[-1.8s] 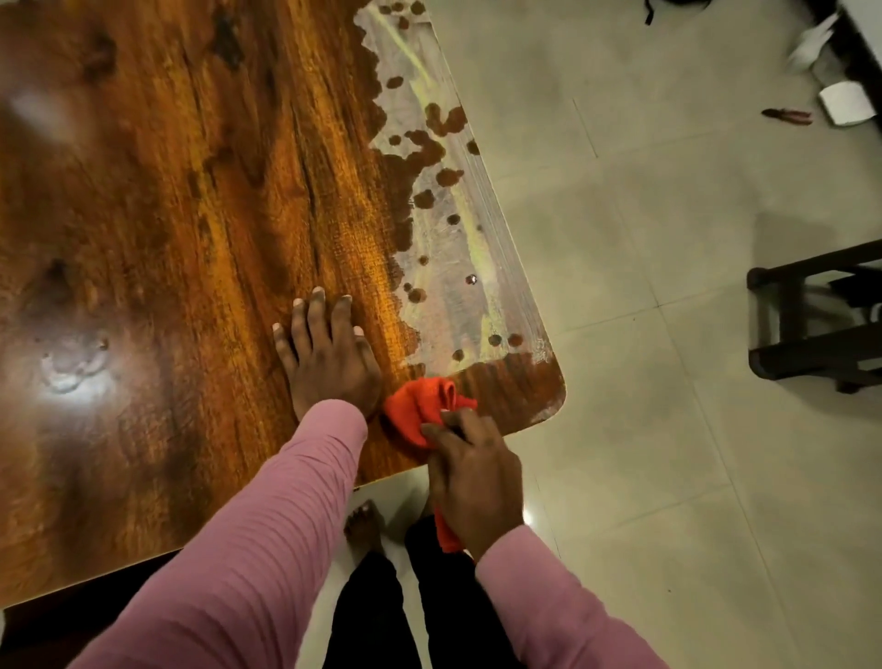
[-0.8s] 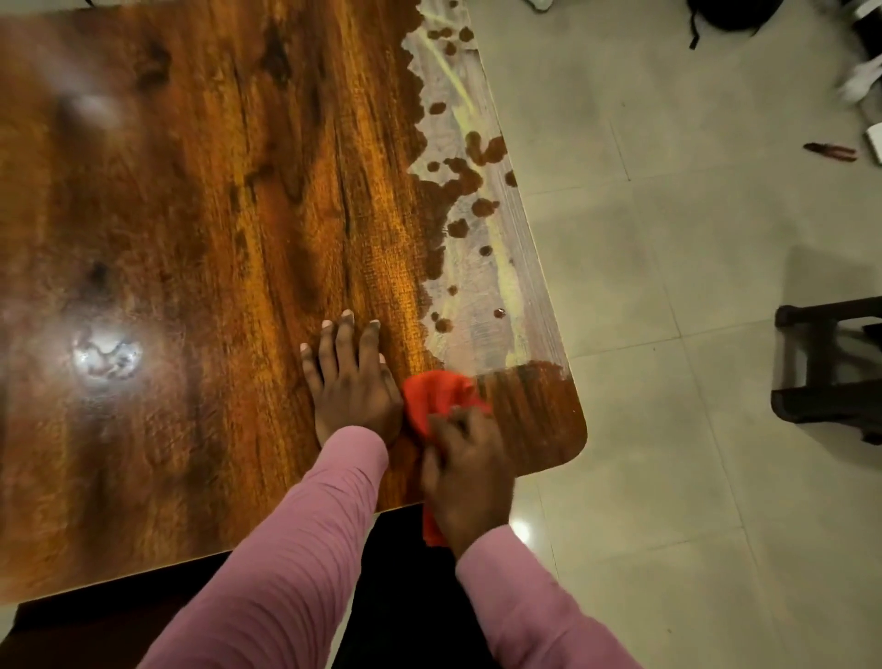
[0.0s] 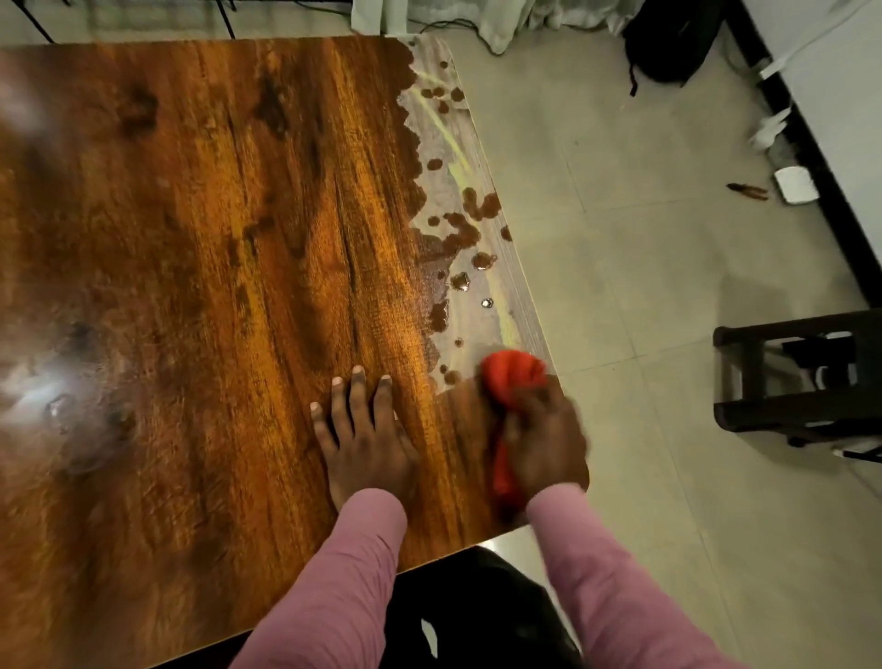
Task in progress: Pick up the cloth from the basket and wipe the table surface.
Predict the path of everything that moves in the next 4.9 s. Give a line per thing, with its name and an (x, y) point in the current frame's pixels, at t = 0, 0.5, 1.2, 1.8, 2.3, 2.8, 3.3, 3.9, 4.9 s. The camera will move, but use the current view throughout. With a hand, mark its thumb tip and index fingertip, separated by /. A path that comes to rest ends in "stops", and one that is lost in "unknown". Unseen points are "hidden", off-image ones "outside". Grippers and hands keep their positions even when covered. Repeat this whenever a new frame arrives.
red cloth: (509, 393) (477, 367) (525, 307) (437, 299) (430, 267) (412, 225) (406, 191) (444, 148) (434, 91)
left hand: (392, 420)/(380, 386) (393, 421)/(380, 385) (389, 418)/(377, 386) (380, 281)/(365, 257) (376, 261)/(361, 235) (377, 260)/(361, 236) (378, 260)/(362, 238) (379, 258)/(365, 241) (372, 136)/(358, 111)
right hand: (511, 412)/(507, 383) (482, 392)/(476, 368) (526, 321)/(529, 304) (445, 325)/(440, 303) (440, 291)/(435, 275) (421, 243)/(415, 231) (412, 210)/(408, 196) (451, 158)/(448, 148) (439, 101)/(440, 92)

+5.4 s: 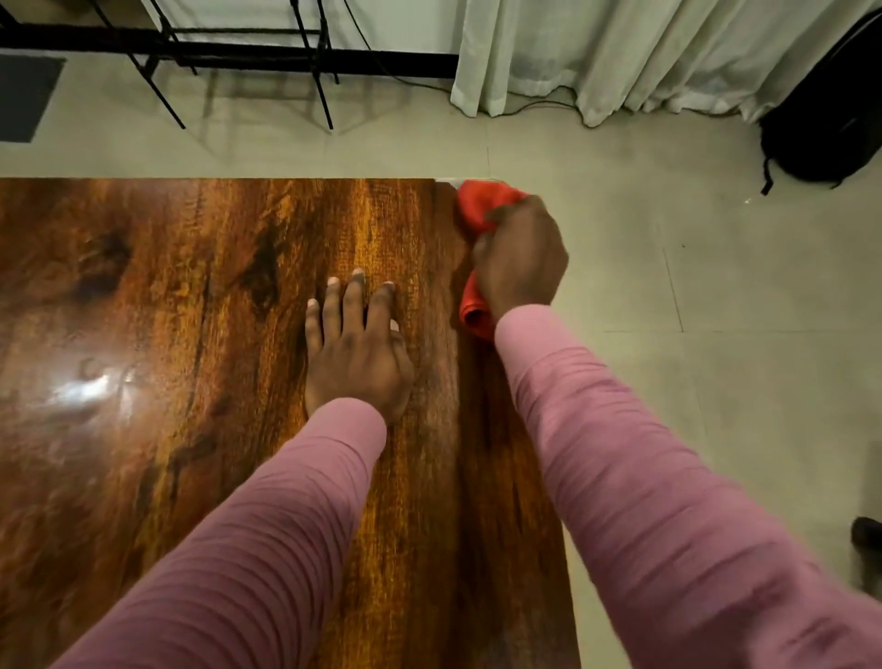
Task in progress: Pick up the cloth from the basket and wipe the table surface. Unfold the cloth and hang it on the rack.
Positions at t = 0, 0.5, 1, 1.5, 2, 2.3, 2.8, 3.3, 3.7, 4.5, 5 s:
red cloth: (482, 221) (425, 197) (480, 260) (507, 398) outside outside outside (877, 380) (782, 158) outside outside
left hand: (386, 324)/(378, 282) (384, 324)/(376, 280) (385, 326)/(379, 281) (396, 363)/(394, 321) outside outside outside (777, 420)/(753, 350) (686, 171)/(650, 114) outside outside
right hand: (495, 229)/(496, 211) (448, 206)/(447, 187) (508, 272)/(483, 252) (556, 418)/(518, 403) outside outside outside outside (849, 64)/(780, 87) outside outside

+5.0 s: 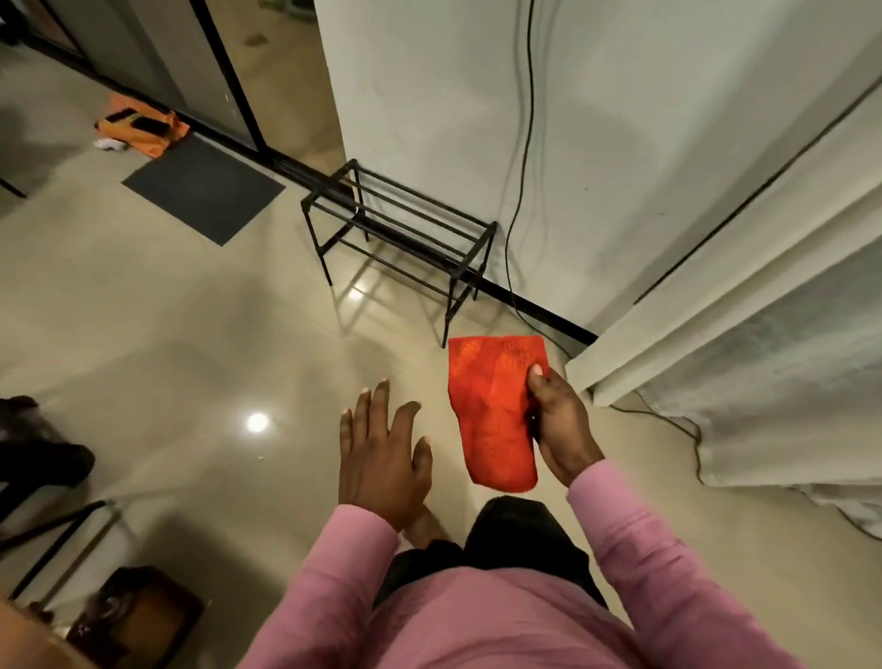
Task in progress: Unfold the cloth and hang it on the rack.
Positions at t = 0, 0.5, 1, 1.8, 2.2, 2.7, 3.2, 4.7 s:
red cloth: (495, 410) (394, 275) (347, 214) (357, 278) (373, 291) (367, 286) (375, 288) (370, 293)
left hand: (422, 437)/(416, 398) (333, 318)/(332, 300) (299, 221)/(315, 215) (347, 267)/(357, 268) (369, 281)/(379, 281) (371, 274)/(373, 271) (359, 260)/(361, 257) (372, 276)/(376, 268)
right hand: (528, 364)/(505, 364) (421, 240)/(406, 240) (379, 189)/(366, 186) (383, 262)/(378, 261) (385, 278)/(401, 279) (376, 278)/(372, 276) (404, 281)/(404, 282) (366, 267)/(381, 263)

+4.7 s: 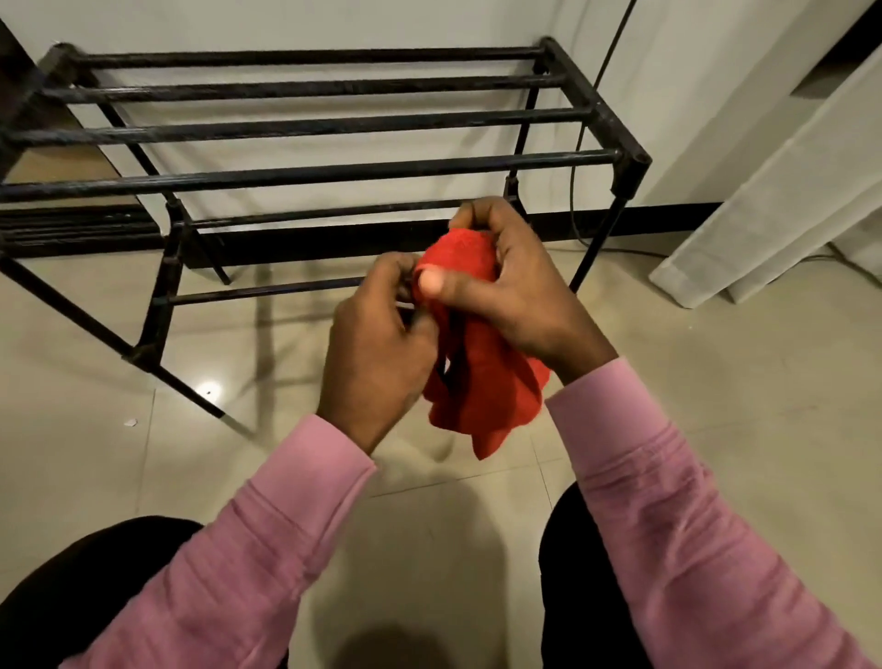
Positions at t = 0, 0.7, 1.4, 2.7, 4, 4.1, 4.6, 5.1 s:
red cloth: (478, 352) (518, 327) (472, 346) (453, 235) (442, 290) (432, 281) (342, 233) (337, 182)
left hand: (432, 299)/(434, 264) (357, 269)/(360, 234) (485, 283)/(492, 268) (278, 222)/(304, 180) (336, 348)/(309, 352) (310, 315)/(300, 313) (160, 80)/(119, 23) (159, 128)/(136, 115)
right hand: (420, 274)/(447, 234) (547, 269)/(551, 251) (475, 317)/(463, 283) (600, 147)/(590, 140) (553, 141)/(518, 164) (558, 143)/(520, 151) (491, 70)/(474, 63) (498, 64)/(492, 68)

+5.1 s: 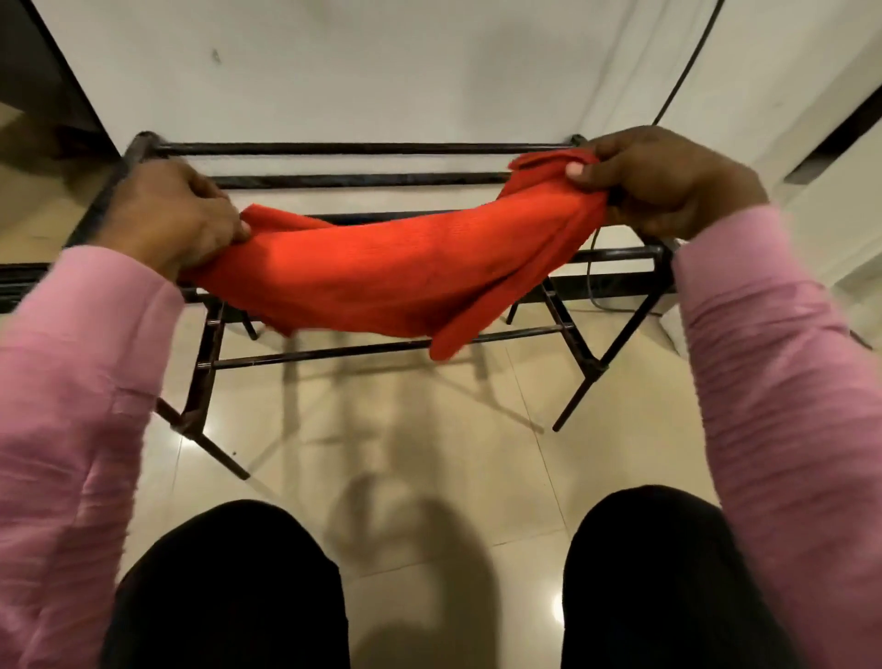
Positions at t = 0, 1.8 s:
red cloth: (407, 269) (411, 341)
left hand: (246, 218)/(227, 207) (187, 223)/(181, 224)
right hand: (561, 175)/(554, 177) (588, 229)/(587, 223)

